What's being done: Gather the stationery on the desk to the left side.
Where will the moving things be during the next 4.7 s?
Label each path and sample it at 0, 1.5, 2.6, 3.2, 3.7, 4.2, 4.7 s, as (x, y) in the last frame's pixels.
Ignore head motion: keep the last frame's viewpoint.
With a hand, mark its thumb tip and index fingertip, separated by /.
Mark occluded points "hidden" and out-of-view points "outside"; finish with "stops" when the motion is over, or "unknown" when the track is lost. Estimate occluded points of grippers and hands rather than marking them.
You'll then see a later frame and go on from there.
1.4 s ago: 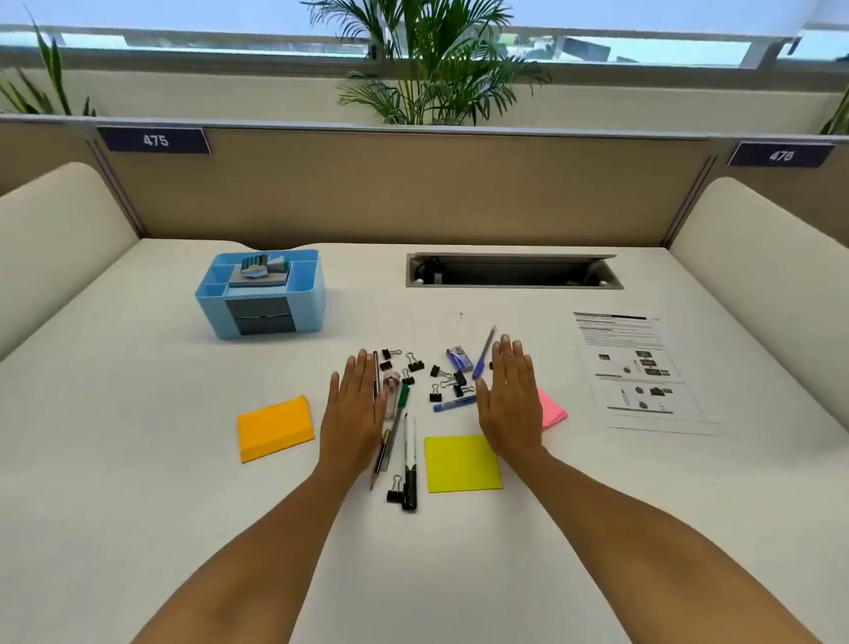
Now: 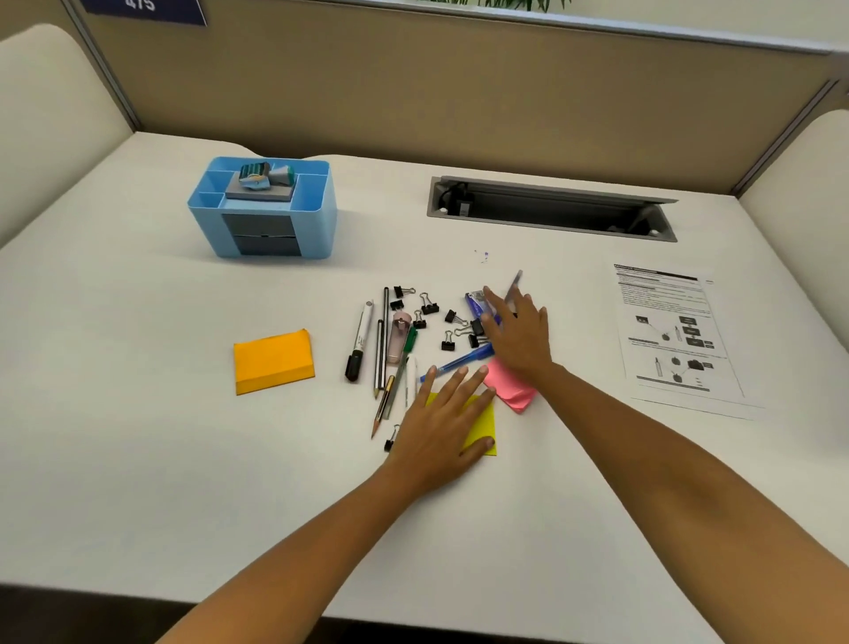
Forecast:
orange sticky note pad: (273, 361) (225, 347) (104, 330) stops
yellow sticky note pad: (478, 425) (321, 391) (236, 384) (206, 381) (179, 379) (160, 378) (160, 379)
pink sticky note pad: (509, 386) (436, 364) (322, 381) (298, 408) (252, 391) stops
blue gel pen: (458, 363) (342, 363) (277, 374) (258, 384) (228, 384) (203, 386) (203, 386)
slim blue ballpoint pen: (511, 291) (363, 313) (296, 350) (263, 336) (241, 328) (238, 345) (233, 377)
white marker with black cap: (411, 382) (297, 356) (214, 358) (185, 359) (156, 361) (132, 366) (132, 366)
short marker with black cap: (359, 341) (280, 311) (138, 265) (138, 265) (138, 265) (138, 265) (113, 281)
slim silver pen: (385, 335) (303, 299) (232, 296) (210, 283) (210, 283) (210, 287) (185, 285)
green-capped pen: (406, 352) (320, 315) (259, 308) (208, 315) stops
dark pencil: (382, 406) (277, 367) (192, 364) (154, 366) (128, 363) (104, 356) (104, 356)
pink-capped clear tube: (398, 337) (311, 304) (230, 295) (143, 287) (143, 287) (143, 287) (124, 307)
small purple staple box: (476, 304) (342, 324) (264, 328) (236, 327) (223, 331) (207, 337) (207, 337)
black binder clip: (390, 442) hidden hidden (164, 403) hidden hidden hidden
left hand: (487, 436)/(484, 390) (303, 402)/(302, 359) (214, 372)/(173, 347) (170, 377)/(134, 360) (179, 383)/(144, 367) stops
right hand: (487, 312)/(491, 290) (347, 372)/(349, 337) (261, 306)/(265, 276) (270, 376)/(263, 331) (225, 413)/(212, 363) (232, 279)/(240, 262) (176, 315)/(177, 297)

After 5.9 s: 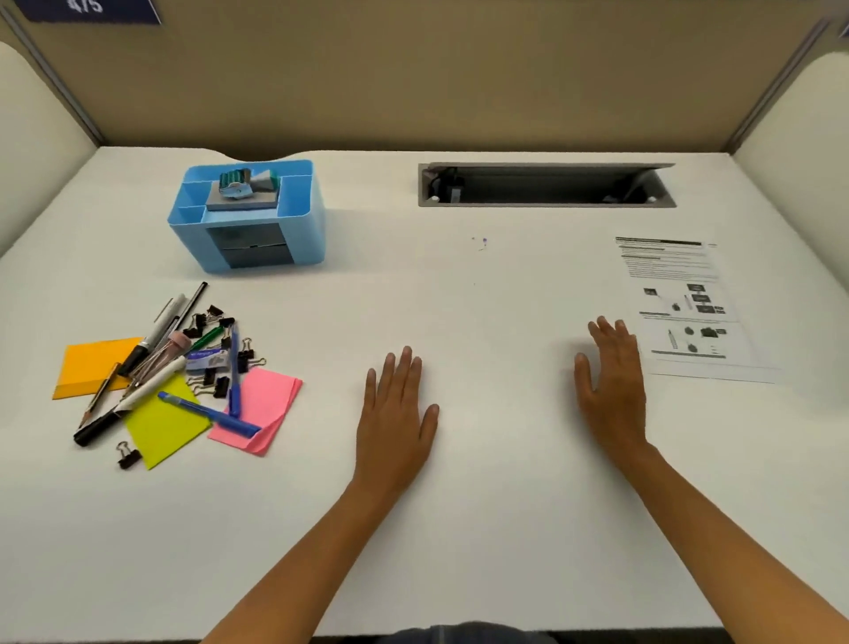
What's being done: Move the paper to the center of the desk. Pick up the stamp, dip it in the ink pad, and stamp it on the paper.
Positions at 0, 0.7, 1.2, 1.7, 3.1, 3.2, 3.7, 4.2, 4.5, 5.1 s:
printed paper sheet: (685, 305) (584, 352) (474, 355) (423, 340) stops
green-handled stamp: (247, 183) (247, 183) (247, 183) (247, 183) (247, 183) (247, 183) (248, 181) (264, 188) (270, 194) (264, 182)
grey lidded ink pad: (243, 199) (243, 199) (243, 199) (243, 199) (243, 199) (243, 199) (243, 199) (238, 191) (236, 188) (245, 180)
left hand: (427, 405)/(411, 361) (432, 410)/(414, 368) (412, 421)/(404, 381) (353, 412)/(348, 374) (185, 214)/(192, 209) (181, 202)/(184, 197) (202, 201)/(196, 194) (212, 198)/(208, 179) (202, 169)/(199, 169) (206, 152)/(204, 155)
right hand: (592, 355)/(604, 327) (513, 414)/(528, 391) (487, 417)/(485, 388) (477, 404)/(478, 370) (290, 220)/(292, 187) (278, 204)/(276, 169) (271, 190)/(265, 169) (283, 202)/(280, 180) (287, 205)/(286, 186) (274, 198)/(285, 181)

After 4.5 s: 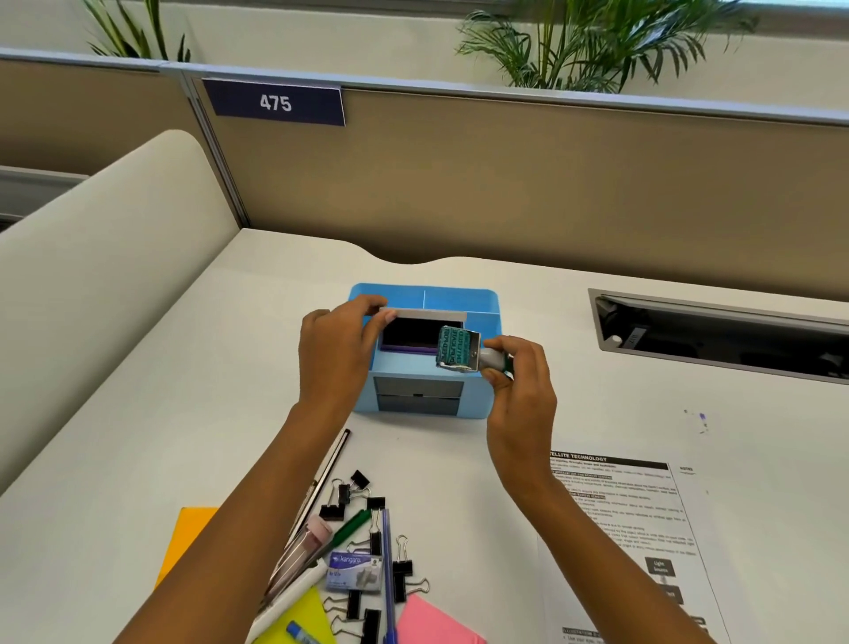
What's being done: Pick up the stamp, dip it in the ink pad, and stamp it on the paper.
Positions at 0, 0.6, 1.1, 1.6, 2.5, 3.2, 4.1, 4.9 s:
green-handled stamp: (471, 352) (474, 344) (461, 320) (436, 312) (436, 311) (429, 318) (514, 340) (527, 366)
grey lidded ink pad: (421, 331) (423, 313) (421, 313) (412, 315) (412, 315) (417, 313) (422, 329) (422, 333)
left hand: (391, 310)/(380, 301) (390, 282)/(381, 278) (387, 283)/(378, 278) (386, 284)/(380, 279) (386, 285)/(378, 277) (385, 286)/(377, 278) (378, 308)/(381, 293) (380, 346)/(375, 324)
right hand: (488, 367)/(492, 344) (483, 364)/(499, 343) (445, 311)/(473, 303) (415, 295)/(442, 285) (421, 296)/(443, 282) (417, 318)/(441, 293) (537, 331)/(551, 324) (553, 357)/(565, 352)

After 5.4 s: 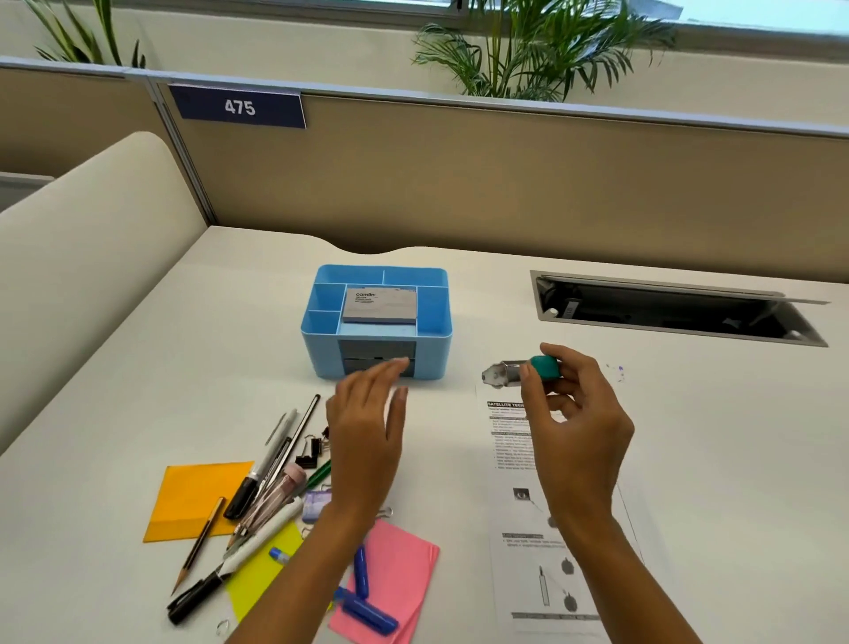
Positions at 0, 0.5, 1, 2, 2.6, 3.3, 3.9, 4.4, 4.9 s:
green-handled stamp: (521, 372) (696, 561) outside outside outside outside outside outside outside
left hand: (398, 388)/(399, 362) (521, 545)/(518, 495) (535, 587)/(521, 526) (535, 587)/(525, 524) (535, 586)/(526, 523) (535, 586)/(526, 523) (535, 588)/(525, 523) stops
right hand: (526, 369)/(549, 345) (688, 538)/(714, 515) outside outside outside outside outside outside outside

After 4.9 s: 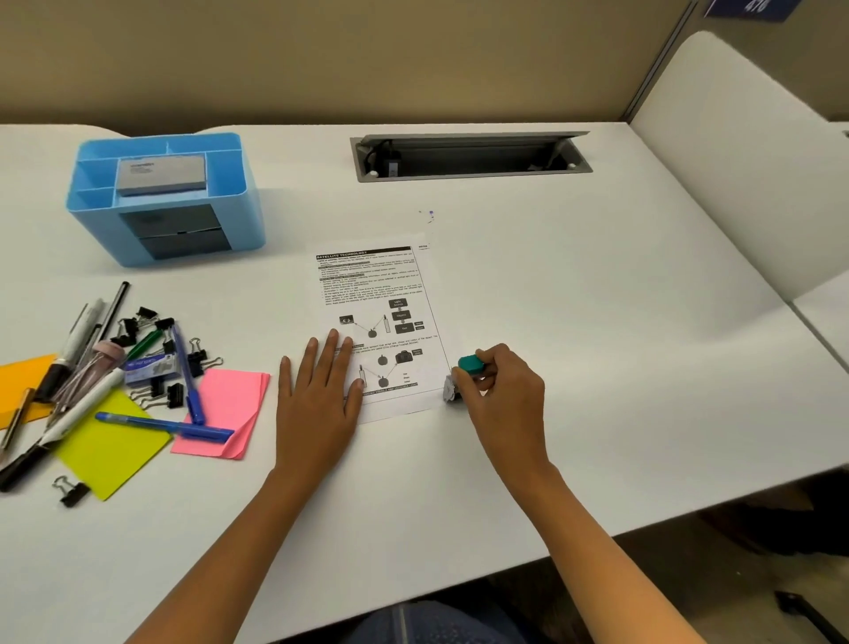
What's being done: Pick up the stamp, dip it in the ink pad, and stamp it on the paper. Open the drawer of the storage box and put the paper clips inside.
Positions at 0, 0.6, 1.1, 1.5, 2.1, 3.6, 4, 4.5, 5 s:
green-handled stamp: (462, 376) (526, 354) (381, 266) (225, 161) (161, 164) stops
left hand: (353, 381)/(343, 341) (352, 380)/(338, 339) (347, 380)/(331, 345) (343, 372)/(316, 336) (340, 370)/(313, 334) (274, 381)/(276, 357) (99, 345)/(108, 324) (89, 246)/(56, 200) (107, 236)/(84, 193)
right hand: (464, 368)/(479, 363) (539, 346)/(558, 341) (392, 279)/(410, 255) (251, 165)/(264, 147) (184, 160)/(193, 146) (295, 313)/(296, 301) (219, 313)/(221, 305) (178, 270)/(174, 262) (166, 242)/(171, 234)

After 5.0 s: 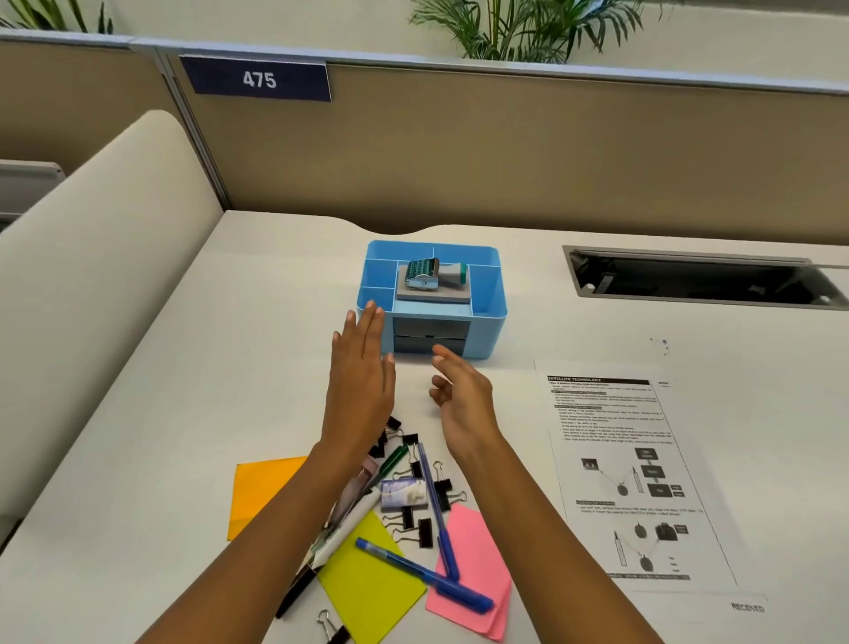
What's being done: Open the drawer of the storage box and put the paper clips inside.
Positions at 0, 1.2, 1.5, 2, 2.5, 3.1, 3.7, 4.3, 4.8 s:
black binder clip: (410, 440) (410, 440) (409, 439) (428, 447) (455, 397) (432, 348) stops
black binder clip: hidden (373, 450) (376, 439) (375, 438) (374, 438) (411, 331) (415, 351) stops
black binder clip: (393, 424) (393, 424) (393, 424) (393, 424) (393, 424) (393, 424) (393, 424) (393, 424) (394, 446)
left hand: (389, 351)/(377, 308) (377, 368)/(374, 340) (374, 436)/(370, 429) (371, 447)/(375, 436) (372, 446)/(371, 430) (416, 328)/(411, 318) (399, 373)/(399, 366) (386, 448)/(396, 428) (407, 451)/(398, 436)
right hand: (433, 360)/(432, 349) (429, 421)/(428, 404) (408, 440)/(402, 425) (432, 458)/(421, 445) (451, 399)/(446, 383) (445, 337)/(441, 320) (477, 441)/(469, 427) (452, 498)/(448, 471) (450, 506)/(442, 476)

